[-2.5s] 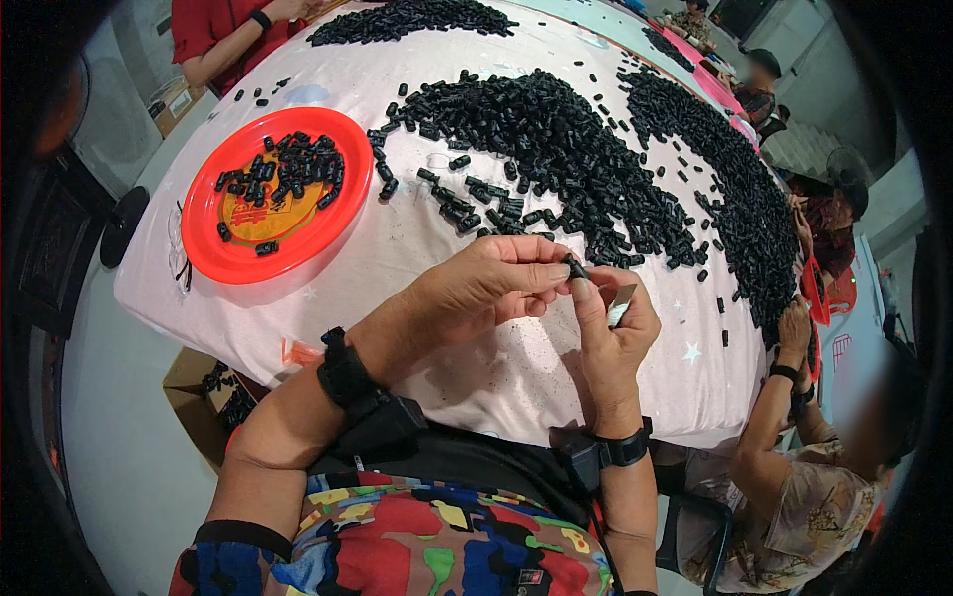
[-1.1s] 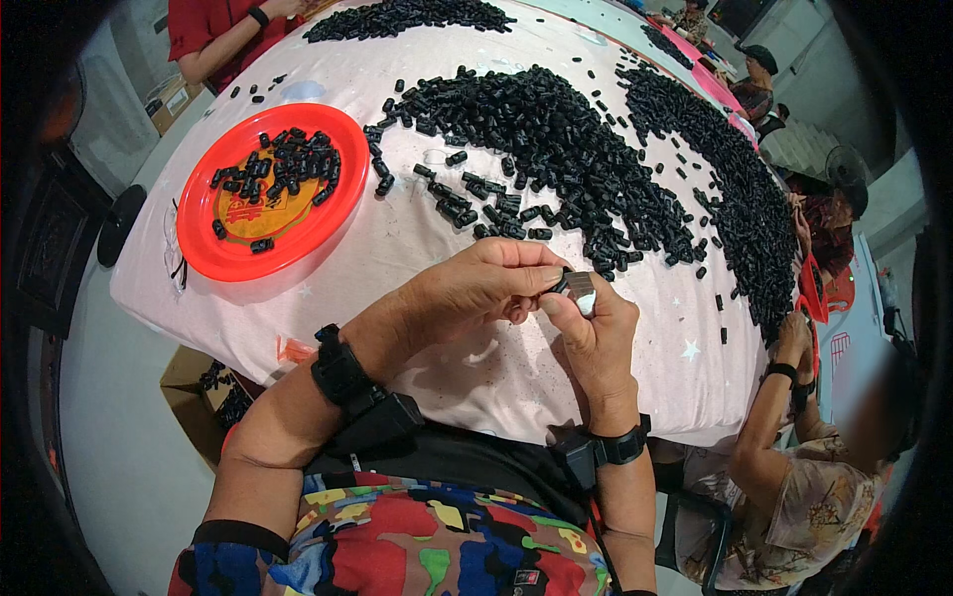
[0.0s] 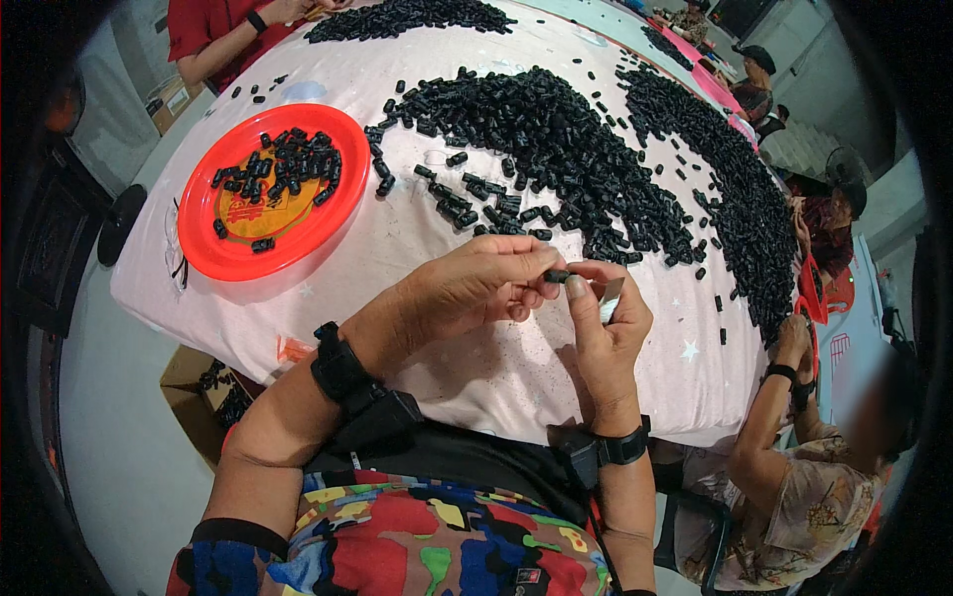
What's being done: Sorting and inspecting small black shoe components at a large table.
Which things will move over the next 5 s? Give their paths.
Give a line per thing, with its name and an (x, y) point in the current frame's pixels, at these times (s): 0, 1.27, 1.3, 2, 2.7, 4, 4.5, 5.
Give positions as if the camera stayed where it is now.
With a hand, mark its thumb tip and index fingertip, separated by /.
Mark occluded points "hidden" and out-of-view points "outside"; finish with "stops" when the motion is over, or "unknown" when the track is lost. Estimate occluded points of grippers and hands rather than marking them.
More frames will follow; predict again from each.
metal blade with white wrapped handle: (609, 299) (578, 299) (578, 300) (576, 298) (598, 298) (586, 298) (582, 302) (567, 264)
left hand: (557, 259)/(564, 268) (562, 273)/(572, 287) (562, 273)/(572, 287) (556, 276)/(570, 282) (557, 279)/(570, 283) (562, 281)/(576, 283) (564, 276)/(572, 288) (358, 140)/(358, 140)
right hand: (568, 282)/(576, 269) (540, 302)/(549, 294) (539, 302)/(549, 294) (535, 304)/(546, 297) (551, 293)/(567, 299) (535, 310)/(561, 298) (545, 303)/(550, 288) (576, 268)/(579, 255)

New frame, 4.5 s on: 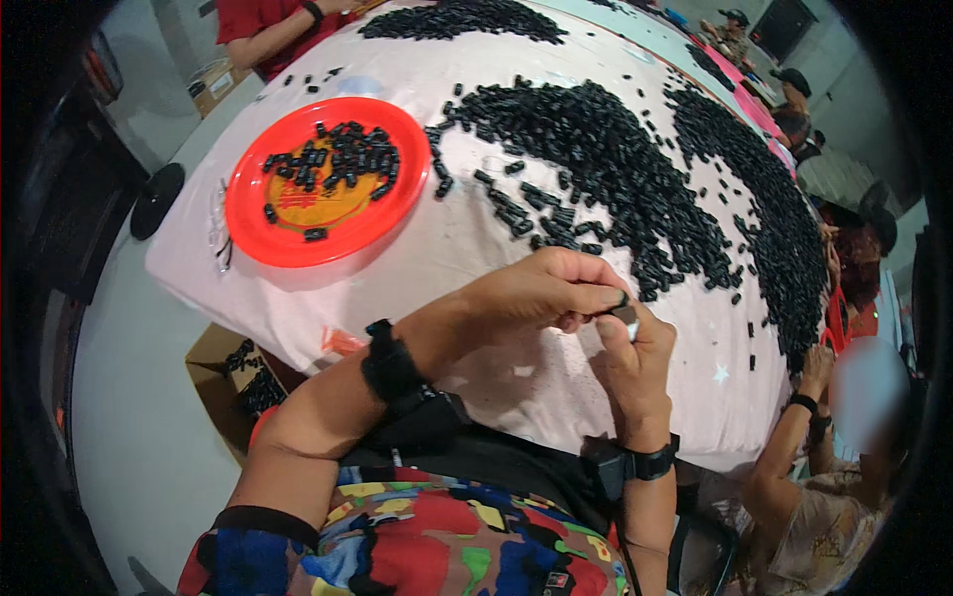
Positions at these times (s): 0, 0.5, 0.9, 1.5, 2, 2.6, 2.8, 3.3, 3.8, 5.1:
metal blade with white wrapped handle: (628, 319) (616, 280) (603, 277) hidden hidden (644, 317) (644, 317) hidden hidden hidden
black wrist camera with strap: (417, 405) (417, 405) (417, 405) (505, 365) (510, 374) (491, 308) (506, 286) (546, 244) (554, 256) (562, 302)
left hand: (618, 292)/(623, 304) (423, 139)/(421, 138) (396, 146)/(390, 151) (613, 260)/(609, 253) (619, 276)/(614, 278) (611, 198)/(609, 212) (606, 189)/(606, 186) (566, 158)/(567, 150) (556, 367)/(589, 290) (251, 591)/(262, 595)
right hand: (596, 316)/(599, 302) (626, 285)/(629, 273) (613, 291)/(619, 264) (515, 308)/(518, 294) (512, 252)/(530, 253) (480, 310)/(517, 261) (513, 303)/(526, 262) (574, 218)/(587, 203) (590, 243)/(593, 221) (599, 280)/(607, 262)

